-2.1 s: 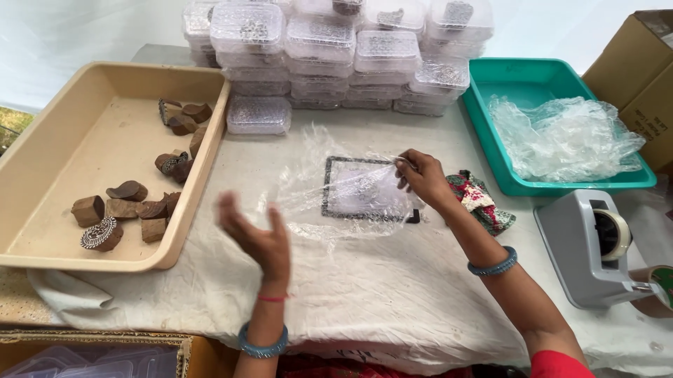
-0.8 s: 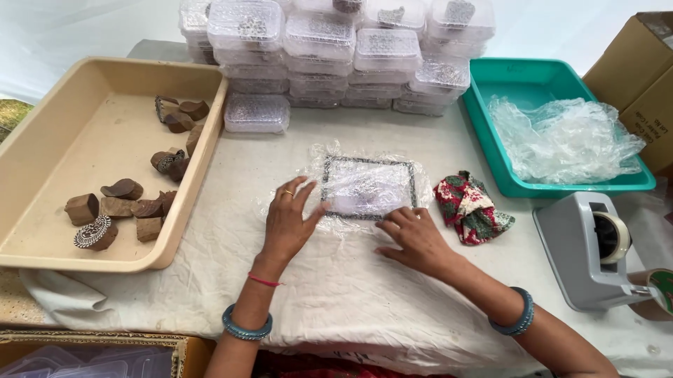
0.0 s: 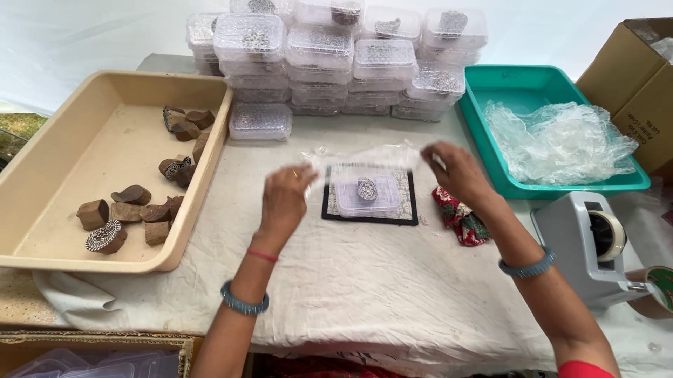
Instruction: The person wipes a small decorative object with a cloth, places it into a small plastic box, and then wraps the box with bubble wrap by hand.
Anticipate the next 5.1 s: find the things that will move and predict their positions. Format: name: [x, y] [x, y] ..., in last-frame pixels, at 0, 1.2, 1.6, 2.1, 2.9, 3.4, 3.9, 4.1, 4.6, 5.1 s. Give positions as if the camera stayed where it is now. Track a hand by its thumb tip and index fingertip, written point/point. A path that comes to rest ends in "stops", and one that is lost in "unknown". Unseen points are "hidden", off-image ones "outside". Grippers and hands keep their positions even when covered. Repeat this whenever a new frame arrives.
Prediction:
clear bubble wrap sheet: [366, 160] [358, 197] [364, 199] [367, 196] [369, 192] [358, 185] [352, 183] [351, 185] [355, 185] [350, 182]
left hand: [298, 186]/[317, 174] [360, 199]/[360, 173] [358, 225]/[349, 169] [353, 184]/[338, 170] [320, 191]/[291, 163] [284, 185]/[286, 180] [337, 248]/[338, 196] [314, 221]/[330, 190] [300, 154]/[297, 151] [371, 223]/[375, 200]
right hand: [427, 157]/[425, 153] [346, 220]/[358, 172] [379, 228]/[390, 171] [387, 197]/[392, 179] [408, 215]/[412, 185] [384, 211]/[387, 207] [378, 194]/[386, 194] stops

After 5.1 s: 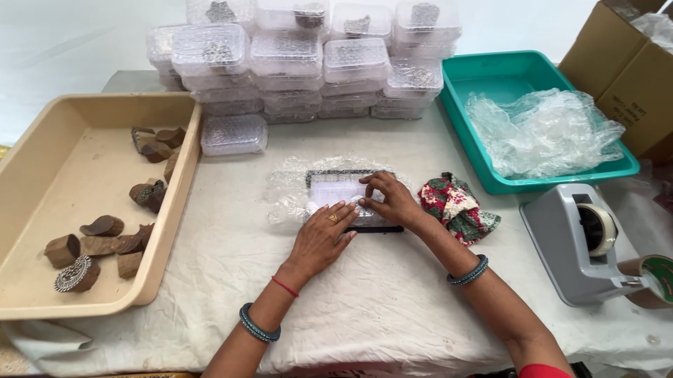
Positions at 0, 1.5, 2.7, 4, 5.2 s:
left hand: [355, 235]/[357, 210] [339, 223]/[350, 207] [342, 222]/[343, 203] [341, 222]/[343, 206] [332, 220]/[353, 202]
right hand: [360, 201]/[370, 196] [351, 202]/[351, 199] [380, 189]/[376, 169] [360, 204]/[354, 192] [388, 207]/[386, 196]

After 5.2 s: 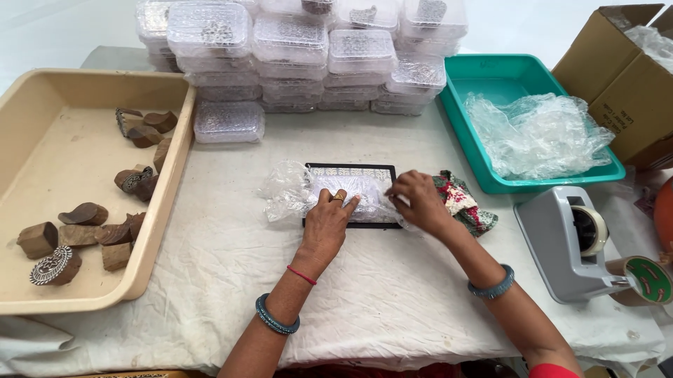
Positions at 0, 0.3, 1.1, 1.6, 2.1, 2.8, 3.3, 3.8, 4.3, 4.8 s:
clear bubble wrap sheet: [342, 194] [340, 194] [335, 193] [331, 190] [337, 191] [338, 193] [328, 192] [321, 192] [321, 191] [311, 192]
left hand: [334, 216]/[356, 197] [335, 216]/[357, 196] [334, 214]/[355, 196] [342, 211]/[357, 195] [341, 211]/[356, 195] [336, 215]/[356, 197] [339, 214]/[355, 200] [351, 204]/[345, 204] [349, 201]/[339, 199] [340, 206]/[349, 175]
right hand: [391, 203]/[388, 192] [391, 225]/[395, 203] [382, 201]/[382, 192] [383, 202]/[380, 193] [382, 199]/[401, 178] [394, 184]/[401, 175] [366, 178]/[369, 172] [368, 184]/[363, 176] [358, 191]/[362, 177] [349, 205]/[350, 189]

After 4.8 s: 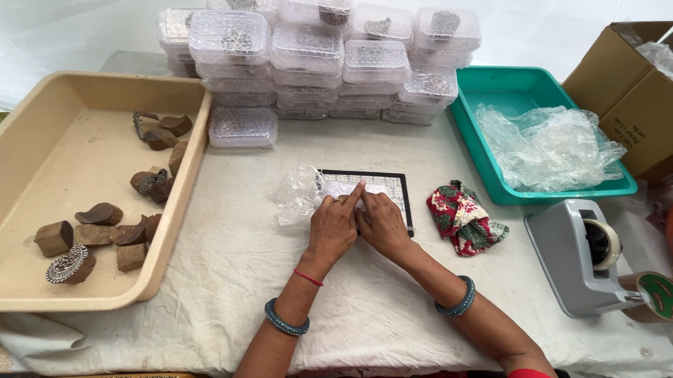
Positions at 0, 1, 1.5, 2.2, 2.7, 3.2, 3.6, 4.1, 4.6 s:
clear bubble wrap sheet: [324, 196] [323, 196] [315, 196] [325, 196] [330, 205] [329, 205] [336, 203] [341, 207] [355, 200]
left hand: [351, 212]/[362, 181] [362, 220]/[353, 203] [358, 220]/[351, 197] [344, 218]/[346, 205] [275, 188]/[259, 170] [319, 215]/[305, 205] [310, 177]/[286, 160] [323, 201]/[334, 199] [354, 206]/[353, 188]
right hand: [360, 210]/[362, 195] [370, 212]/[362, 198] [318, 179]/[321, 169] [361, 203]/[347, 197] [351, 221]/[347, 200] [350, 222]/[347, 200] [351, 221]/[347, 200] [351, 223]/[345, 198] [356, 220]/[354, 187]

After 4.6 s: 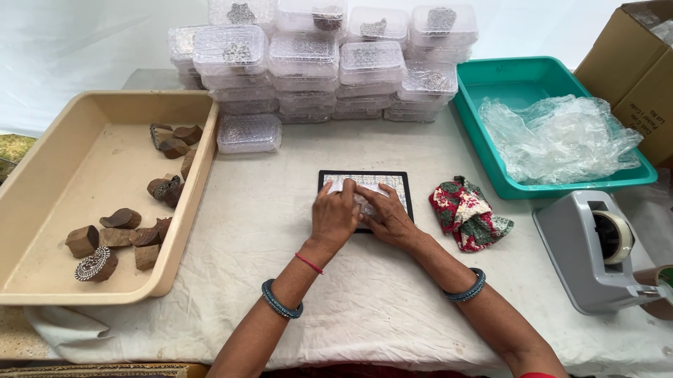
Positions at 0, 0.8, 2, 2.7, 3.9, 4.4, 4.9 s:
clear bubble wrap sheet: [355, 200] [342, 205] [355, 208] [349, 203] [347, 204] [351, 203] [352, 201]
left hand: [355, 205]/[352, 187] [326, 213]/[316, 196] [368, 191]/[359, 194] [283, 176]/[280, 167] [329, 193]/[335, 190] [344, 191]/[343, 186] [351, 199]/[343, 172]
right hand: [358, 218]/[354, 187] [378, 212]/[364, 207] [374, 216]/[363, 210] [375, 218]/[361, 208] [374, 217]/[359, 193] [377, 218]/[357, 203] [360, 190]/[362, 188]

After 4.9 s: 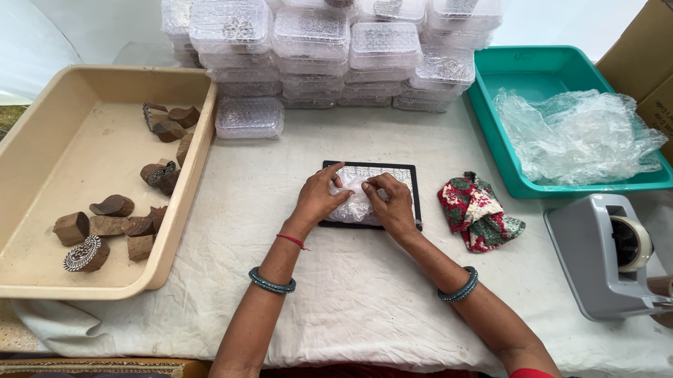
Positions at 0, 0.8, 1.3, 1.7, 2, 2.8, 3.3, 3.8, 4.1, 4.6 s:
clear bubble wrap sheet: [353, 196] [350, 197] [353, 196] [338, 184] [327, 186] [338, 192] [349, 191] [352, 193] [351, 194] [340, 191]
left hand: [352, 194]/[344, 164] [330, 191]/[326, 192] [348, 208]/[342, 174] [315, 173]/[313, 177] [289, 180]/[286, 173] [339, 189]/[342, 182] [343, 209]/[356, 200] [356, 201]/[349, 168] [354, 199]/[348, 178] [311, 208]/[271, 165]
right hand: [362, 185]/[365, 183] [372, 187]/[367, 182] [375, 180]/[371, 170] [360, 191]/[365, 168] [350, 201]/[347, 173] [355, 204]/[364, 167] [373, 210]/[373, 191] [375, 190]/[380, 188] [377, 184]/[379, 186] [379, 183]/[383, 184]

